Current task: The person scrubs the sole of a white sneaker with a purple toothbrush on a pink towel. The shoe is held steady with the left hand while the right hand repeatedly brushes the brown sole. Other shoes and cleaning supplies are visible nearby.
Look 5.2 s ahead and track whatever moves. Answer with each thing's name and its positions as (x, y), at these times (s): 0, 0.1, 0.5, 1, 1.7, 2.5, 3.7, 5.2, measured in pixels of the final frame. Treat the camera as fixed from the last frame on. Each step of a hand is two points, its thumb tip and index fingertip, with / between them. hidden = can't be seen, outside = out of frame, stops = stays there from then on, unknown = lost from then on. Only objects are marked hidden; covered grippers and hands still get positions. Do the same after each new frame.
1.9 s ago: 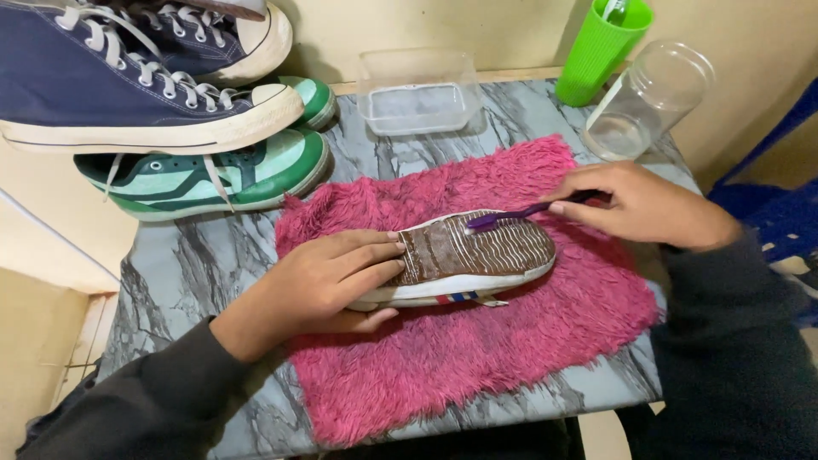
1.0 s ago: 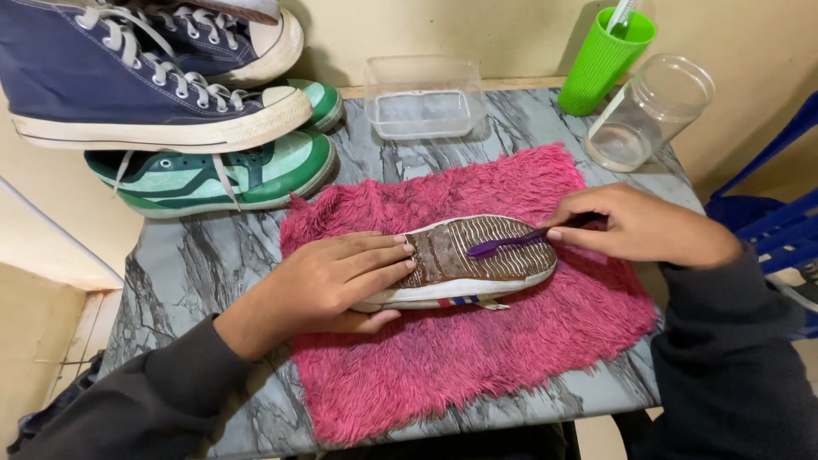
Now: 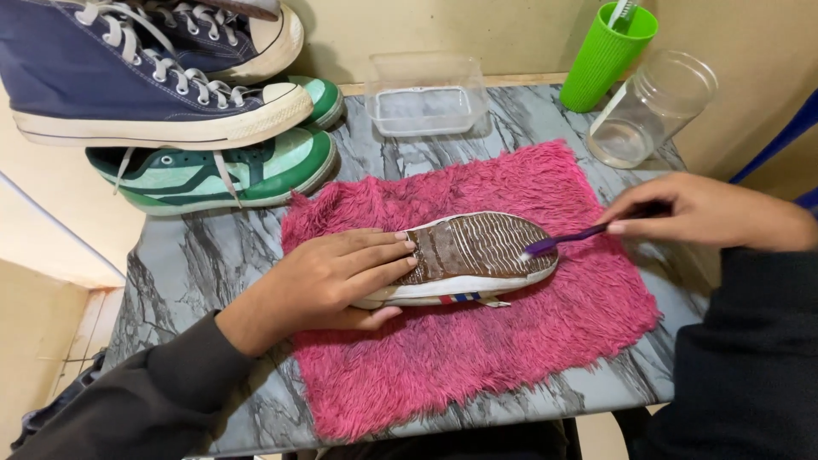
purple toothbrush: (591, 231) (599, 231) (605, 236) (576, 238) (577, 240) (553, 204) (514, 212) (564, 211)
right hand: (621, 235)/(595, 229) (628, 234)/(604, 232) (631, 237)/(608, 237) (602, 239)/(572, 234) (602, 241)/(574, 235) (577, 209)/(559, 203) (536, 220)/(520, 209) (589, 222)/(568, 218)

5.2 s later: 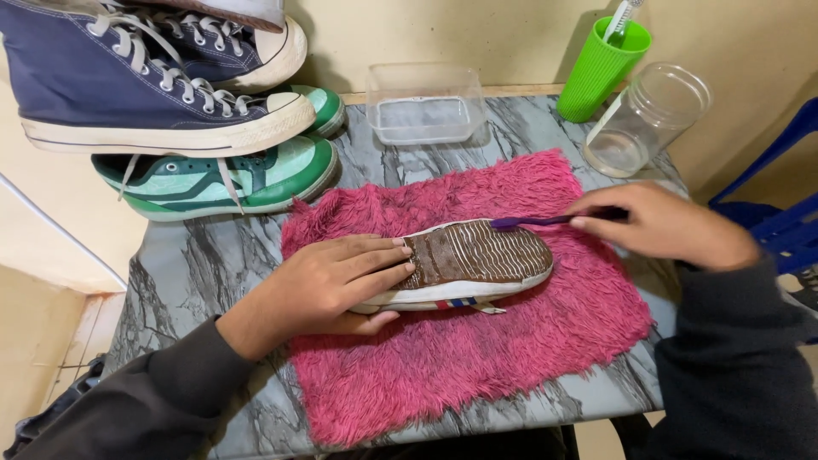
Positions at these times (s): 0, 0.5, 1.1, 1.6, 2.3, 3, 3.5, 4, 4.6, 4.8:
purple toothbrush: (559, 220) (597, 229) (606, 240) (597, 233) (508, 244) (461, 234) (459, 255) (479, 256) (502, 239) (530, 215)
left hand: (401, 312)/(410, 269) (401, 312)/(410, 271) (401, 313)/(410, 272) (400, 314)/(411, 272) (399, 312)/(405, 272) (396, 315)/(388, 276) (393, 314)/(382, 278) (396, 313)/(386, 275) stops
right hand: (583, 231)/(563, 226) (620, 237)/(596, 233) (629, 246)/(605, 244) (618, 240)/(600, 240) (537, 245)/(517, 235) (489, 242)/(479, 231) (491, 255)/(474, 245) (507, 254)/(489, 246) (530, 245)/(505, 227) (557, 223)/(535, 212)

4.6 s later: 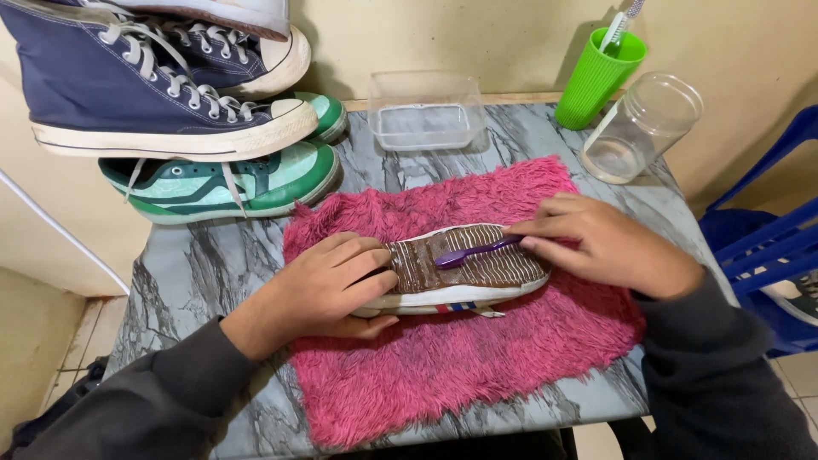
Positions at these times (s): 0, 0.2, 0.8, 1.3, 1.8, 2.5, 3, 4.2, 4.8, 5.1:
purple toothbrush: (501, 243) (529, 219) (494, 241) (504, 225) (498, 226) (496, 230) (500, 227) (540, 222) (510, 224) (528, 213)
left hand: (399, 314)/(391, 281) (400, 313)/(393, 280) (401, 313)/(393, 280) (400, 314)/(392, 281) (400, 314)/(394, 281) (400, 313)/(394, 280) (400, 314)/(394, 281) (399, 310)/(396, 279) (400, 313)/(410, 274) (401, 313)/(409, 274)
right hand: (529, 248)/(505, 231) (556, 227)/(534, 216) (521, 245)/(498, 226) (532, 235)/(511, 219) (523, 234)/(502, 214) (520, 236)/(499, 219) (526, 231)/(515, 214) (564, 228)/(540, 213) (528, 234)/(514, 218) (553, 224)/(535, 211)

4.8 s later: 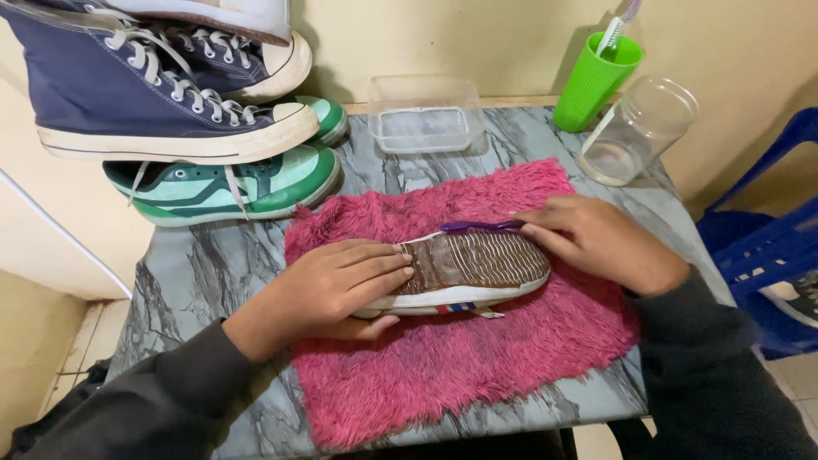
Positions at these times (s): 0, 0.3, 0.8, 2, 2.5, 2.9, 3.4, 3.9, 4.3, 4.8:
purple toothbrush: (509, 226) (526, 215) (561, 229) (518, 234) (517, 220) (522, 245) (516, 242) (520, 242) (514, 225) (535, 241)
right hand: (527, 236)/(513, 220) (551, 226)/(534, 213) (589, 231)/(565, 222) (546, 239)/(519, 224) (547, 224)/(522, 207) (551, 246)/(527, 236) (543, 246)/(519, 236) (547, 245)/(521, 237) (547, 231)/(525, 216) (563, 244)/(539, 238)

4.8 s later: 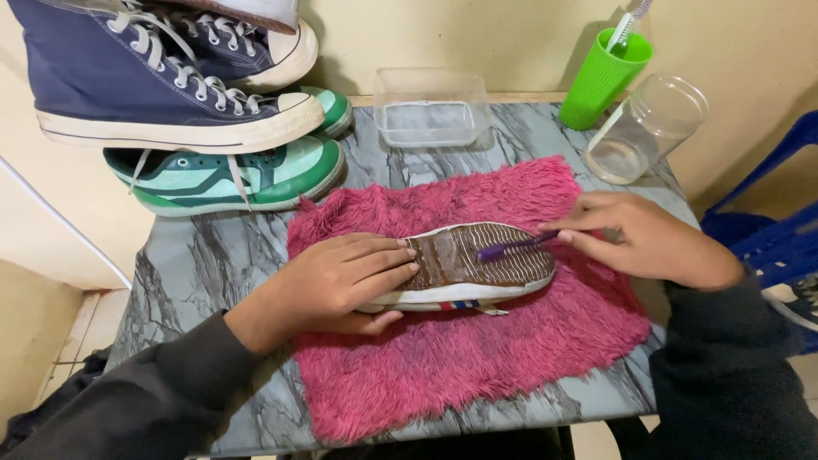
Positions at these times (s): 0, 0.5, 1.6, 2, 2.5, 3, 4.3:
purple toothbrush: (539, 238) (536, 254) (551, 255) (554, 228) (597, 243) (480, 244) (491, 233)
right hand: (568, 242)/(543, 236) (568, 257)/(538, 246) (578, 259)/(550, 247) (579, 235)/(563, 230) (620, 251)/(601, 251) (508, 246)/(502, 238) (518, 236)/(513, 230)

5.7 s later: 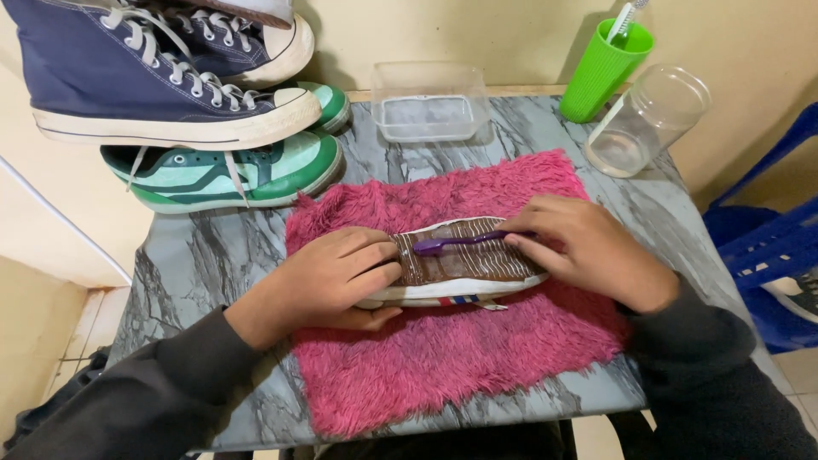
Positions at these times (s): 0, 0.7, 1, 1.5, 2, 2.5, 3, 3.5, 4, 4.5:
purple toothbrush: (481, 238) (519, 223) (525, 215) (520, 217) (532, 232) (522, 230) (523, 220) (519, 228) (563, 237) (584, 240)
right hand: (512, 240)/(504, 232) (543, 228)/(537, 224) (547, 220)/(549, 212) (539, 218)/(549, 216) (552, 235)/(549, 230) (538, 233)/(546, 227) (534, 228)/(541, 222) (530, 234)/(536, 227) (581, 246)/(574, 250) (603, 247)/(604, 256)

